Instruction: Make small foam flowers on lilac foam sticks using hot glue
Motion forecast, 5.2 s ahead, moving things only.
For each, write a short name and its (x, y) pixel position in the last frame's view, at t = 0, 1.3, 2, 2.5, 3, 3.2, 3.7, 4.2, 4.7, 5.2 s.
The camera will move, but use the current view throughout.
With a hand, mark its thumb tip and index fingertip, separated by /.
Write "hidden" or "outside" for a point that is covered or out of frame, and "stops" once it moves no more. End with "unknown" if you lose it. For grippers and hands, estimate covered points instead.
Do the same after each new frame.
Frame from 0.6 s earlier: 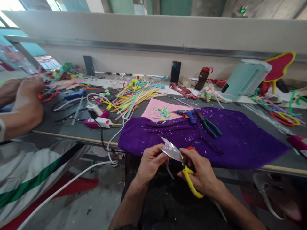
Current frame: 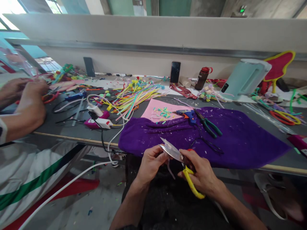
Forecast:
scissors with yellow and red handles: (184, 164) (183, 162) (187, 163) (181, 164) (192, 163) (188, 166) (183, 163) (182, 162) (182, 162) (188, 162)
lilac foam flower on stick: (165, 147) (158, 142) (162, 145) (162, 145) (160, 146) (160, 148) (159, 146) stops
left hand: (169, 154)/(171, 155) (161, 146)/(166, 144) (165, 148)/(168, 151) (166, 150)/(167, 154) (163, 149)/(168, 147) (162, 150)/(167, 149) (162, 150)/(169, 156) (165, 150)/(170, 157) (164, 150)/(170, 157) (162, 148)/(167, 153)
right hand: (181, 173)/(180, 152) (181, 168)/(182, 149) (186, 171)/(185, 152) (180, 171)/(180, 152) (188, 170)/(187, 150) (187, 174)/(185, 153) (182, 171)/(182, 151) (182, 169)/(181, 150) (183, 169)/(181, 150) (185, 167)/(184, 149)

